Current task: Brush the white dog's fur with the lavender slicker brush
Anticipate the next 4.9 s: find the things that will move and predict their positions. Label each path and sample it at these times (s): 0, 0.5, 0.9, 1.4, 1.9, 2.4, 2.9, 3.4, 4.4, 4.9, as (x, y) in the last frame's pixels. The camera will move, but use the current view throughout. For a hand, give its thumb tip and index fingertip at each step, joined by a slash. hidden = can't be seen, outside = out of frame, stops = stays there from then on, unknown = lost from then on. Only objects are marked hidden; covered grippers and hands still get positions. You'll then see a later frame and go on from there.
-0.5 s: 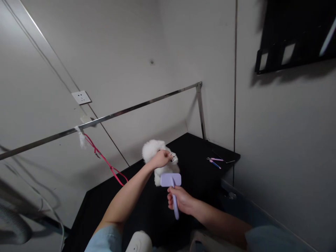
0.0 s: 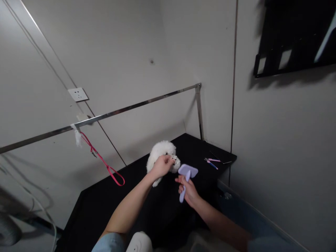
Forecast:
lavender slicker brush: (187, 177) (182, 175) (179, 173) (178, 191) (176, 209) (174, 187) (177, 207) (178, 190) (183, 196) (182, 196)
fluffy white dog: (162, 157) (167, 167) (165, 164) (163, 171) (161, 175) (163, 174) (169, 171) (170, 169) (171, 173) (171, 175)
left hand: (175, 160)/(171, 166) (157, 184)/(156, 180) (165, 165)/(163, 161) (164, 172)/(163, 167) (160, 173)/(156, 165) (165, 180)/(163, 174) (169, 174)/(169, 169) (170, 174)/(169, 168) (173, 177)/(173, 173) (174, 179)/(175, 175)

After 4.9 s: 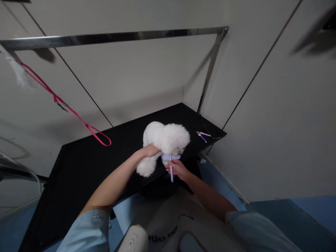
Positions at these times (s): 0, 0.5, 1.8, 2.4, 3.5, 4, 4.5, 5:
lavender slicker brush: (171, 162) (167, 172) (170, 166) (165, 173) (169, 165) (169, 167) (171, 176) (170, 162)
right hand: (169, 168)/(168, 169) (165, 170)/(165, 172) (167, 171)/(168, 173) (162, 170)/(161, 171) (167, 171)/(166, 173) (170, 172)/(170, 174) (167, 171)/(169, 174) (168, 169)/(169, 172)

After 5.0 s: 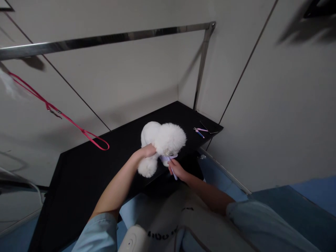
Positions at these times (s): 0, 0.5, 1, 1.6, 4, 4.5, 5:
lavender slicker brush: (169, 161) (165, 170) (169, 171) (168, 174) (170, 171) (169, 168) (168, 165)

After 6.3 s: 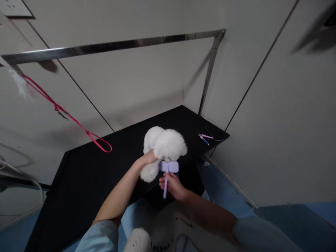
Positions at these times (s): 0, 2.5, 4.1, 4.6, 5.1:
lavender slicker brush: (168, 172) hidden (183, 149) stops
fluffy white dog: (163, 147) (152, 147) (148, 145) stops
pink and blue nail clippers: (204, 138) (204, 138) (200, 140) (175, 165) (170, 161)
left hand: (165, 154)/(167, 151) (172, 164)/(175, 163) (165, 147)/(159, 155) unknown

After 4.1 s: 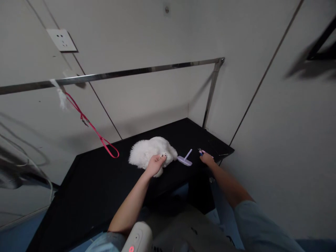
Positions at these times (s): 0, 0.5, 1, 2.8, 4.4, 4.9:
pink and blue nail clippers: (202, 153) (175, 175) (172, 170) (169, 170) (198, 158) (198, 158)
slim white electric trimmer: hidden hidden hidden hidden outside (311, 88)
right hand: (201, 152)/(201, 154) (179, 184)/(175, 175) (177, 176)/(169, 170) (169, 176)/(166, 171) unknown

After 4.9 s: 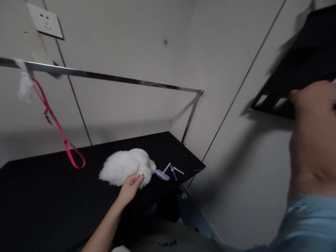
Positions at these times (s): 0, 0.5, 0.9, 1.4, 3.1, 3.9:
slim white electric trimmer: (253, 128) (201, 154) (160, 209) (151, 214) (325, 80) hidden
left hand: (144, 176)/(138, 185) (144, 170)/(137, 178) (146, 166)/(142, 171) (146, 166)/(142, 172) (147, 173)/(140, 181) (139, 182)/(139, 189)

